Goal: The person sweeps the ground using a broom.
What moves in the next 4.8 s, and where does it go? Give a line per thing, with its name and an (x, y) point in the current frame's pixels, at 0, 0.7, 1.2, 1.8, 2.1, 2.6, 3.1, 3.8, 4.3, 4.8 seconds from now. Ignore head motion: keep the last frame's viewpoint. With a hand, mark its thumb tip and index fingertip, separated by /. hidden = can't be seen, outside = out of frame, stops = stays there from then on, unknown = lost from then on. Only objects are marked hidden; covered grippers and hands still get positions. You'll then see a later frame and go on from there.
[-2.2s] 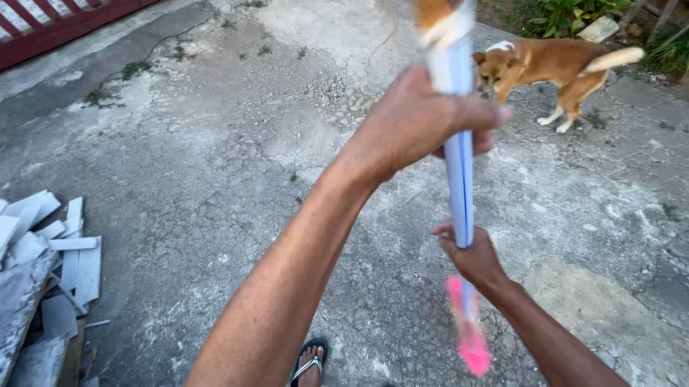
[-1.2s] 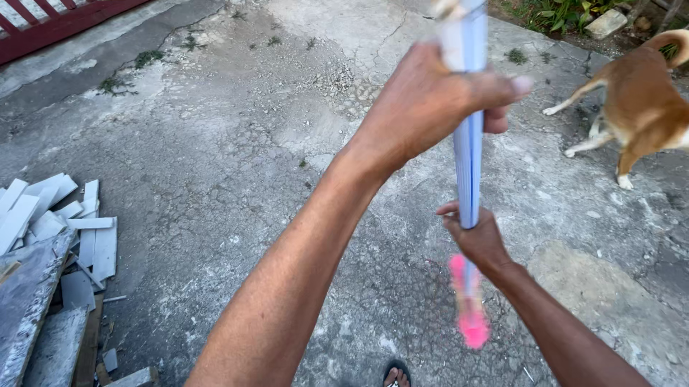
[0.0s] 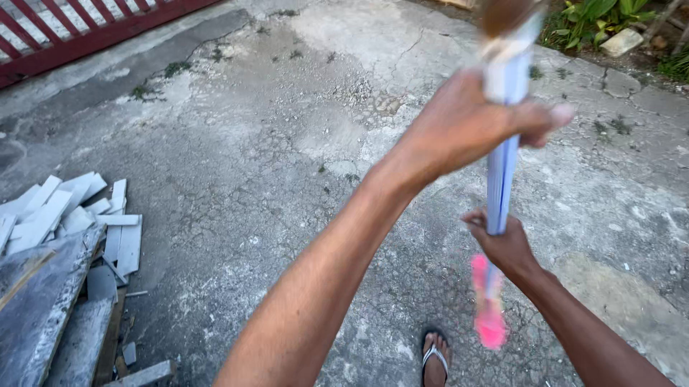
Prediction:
broom with blue-striped handle and pink bristles: (497, 215) (534, 146) (502, 113) (513, 106) (495, 48) (472, 57) (502, 31) (519, 33) outside (541, 20)
left hand: (558, 125)/(527, 134) (571, 72)/(552, 77) (630, 5)/(604, 11) (535, 28)/(519, 39) outside outside outside outside outside outside
right hand: (473, 231)/(470, 224) (504, 172)/(500, 168) (457, 146)/(456, 137) (500, 143)/(495, 140) (473, 95)/(469, 94) (448, 94)/(445, 94) (488, 77)/(484, 75) (484, 75)/(484, 74) (526, 50)/(521, 47) (510, 54)/(513, 50)

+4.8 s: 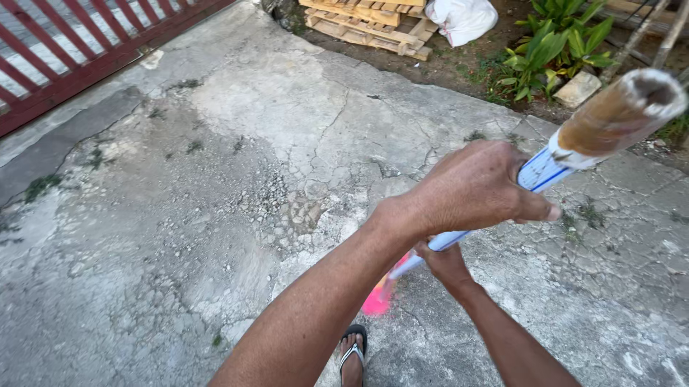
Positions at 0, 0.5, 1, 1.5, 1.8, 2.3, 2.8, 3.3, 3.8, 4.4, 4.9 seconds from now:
broom with blue-striped handle and pink bristles: (445, 240) (485, 172) (422, 133) (478, 119) (436, 81) (489, 86) (505, 40) (542, 75) (574, 34) (561, 41) (601, 17)
left hand: (543, 214)/(515, 209) (484, 76)/(474, 85) (484, 62)/(464, 67) (466, 15)/(462, 32) outside (544, 2)/(528, 14) outside outside/(581, 2) outside outside outside
right hand: (418, 242)/(422, 228) (478, 201)/(474, 195) (404, 160)/(408, 162) (477, 159)/(478, 153) (411, 117)/(414, 114) (458, 132)/(457, 129) (475, 95)/(471, 89) (508, 117)/(508, 115) (537, 90)/(533, 87) (524, 86)/(522, 88) (573, 76)/(575, 71)

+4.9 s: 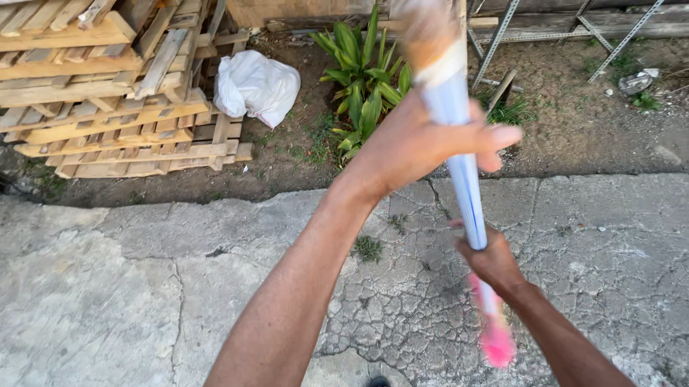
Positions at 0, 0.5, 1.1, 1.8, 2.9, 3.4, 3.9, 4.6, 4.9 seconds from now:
broom with blue-striped handle and pink bristles: (475, 230) (461, 241) (574, 209) (598, 184) (562, 130) (573, 73) (539, 99) (611, 37) (624, 59)
left hand: (506, 151)/(482, 159) (600, 212)/(530, 207) (637, 106)/(602, 125) outside (663, 57)/(618, 65) outside outside/(618, 15) outside outside
right hand: (456, 248)/(452, 233) (425, 249)/(426, 237) (537, 236)/(530, 224) (536, 216)/(531, 206) (512, 167)/(508, 158) (531, 124)/(528, 117) (499, 134)/(498, 125) (546, 98)/(544, 83) (558, 107)/(556, 98)

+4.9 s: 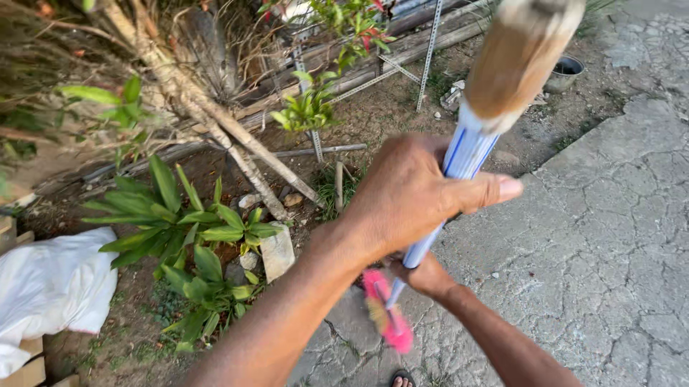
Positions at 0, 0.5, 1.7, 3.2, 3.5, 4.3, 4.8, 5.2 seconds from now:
broom with blue-striped handle and pink bristles: (418, 253) (560, 178) outside outside outside outside outside outside
left hand: (513, 198)/(467, 204) outside/(647, 85) outside outside unknown
right hand: (388, 264)/(381, 251) (513, 200)/(509, 193) outside outside outside outside outside outside

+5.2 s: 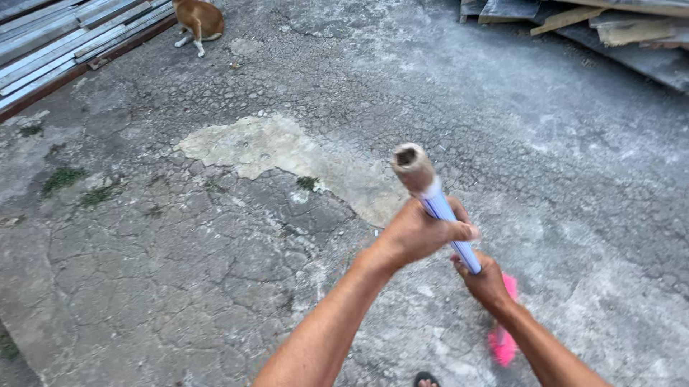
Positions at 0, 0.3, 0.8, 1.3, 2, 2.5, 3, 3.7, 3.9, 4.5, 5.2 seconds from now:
broom with blue-striped handle and pink bristles: (468, 259) (436, 220) (452, 160) (494, 195) (491, 128) (536, 137) (470, 63) (548, 98) (532, 79) (539, 21) (495, 23)
left hand: (473, 228)/(465, 229) (464, 181)/(458, 184) (511, 77)/(495, 92) (517, 154)/(505, 161) (558, 44)/(540, 56) (567, 77)/(557, 79) outside (590, 31)/(573, 41) (572, 11)/(559, 18) outside outside
right hand: (453, 260)/(448, 252) (418, 233)/(415, 225) (416, 183)/(409, 179) (473, 210)/(470, 202) (452, 152)/(448, 148) (511, 167)/(510, 165) (433, 98)/(432, 97) (524, 132)/(523, 129) (504, 116)/(503, 113) (507, 65)/(501, 61) (452, 57)/(449, 54)

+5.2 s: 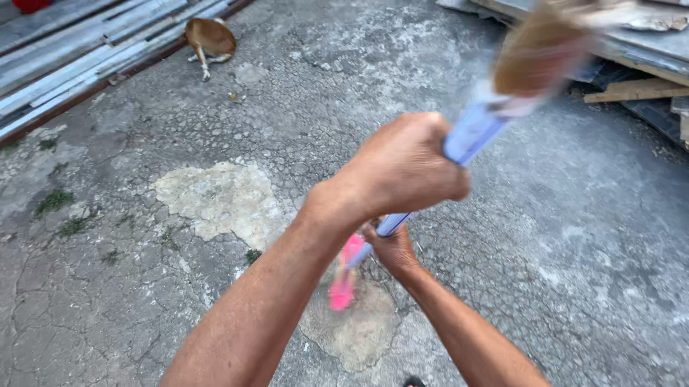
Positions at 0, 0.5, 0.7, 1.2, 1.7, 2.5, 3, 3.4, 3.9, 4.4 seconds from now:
broom with blue-striped handle and pink bristles: (391, 224) (468, 244) (477, 257) (414, 216) (549, 213) (474, 103) (485, 134) (426, 99) (449, 124) (378, 73)
left hand: (445, 176)/(446, 184) (476, 198)/(467, 198) (494, 222)/(486, 220) (514, 155)/(507, 171) (572, 165)/(556, 169) outside/(508, 6) (509, 66)/(502, 68) (510, 0)/(511, 5) (456, 44)/(446, 55) outside
right hand: (362, 219)/(363, 211) (452, 246)/(448, 239) (463, 258)/(458, 250) (384, 205)/(387, 189) (531, 228)/(528, 219) (446, 137)/(443, 134) (466, 164)/(465, 160) (396, 126)/(395, 117) (433, 162)/(428, 161) (350, 107)/(346, 100)

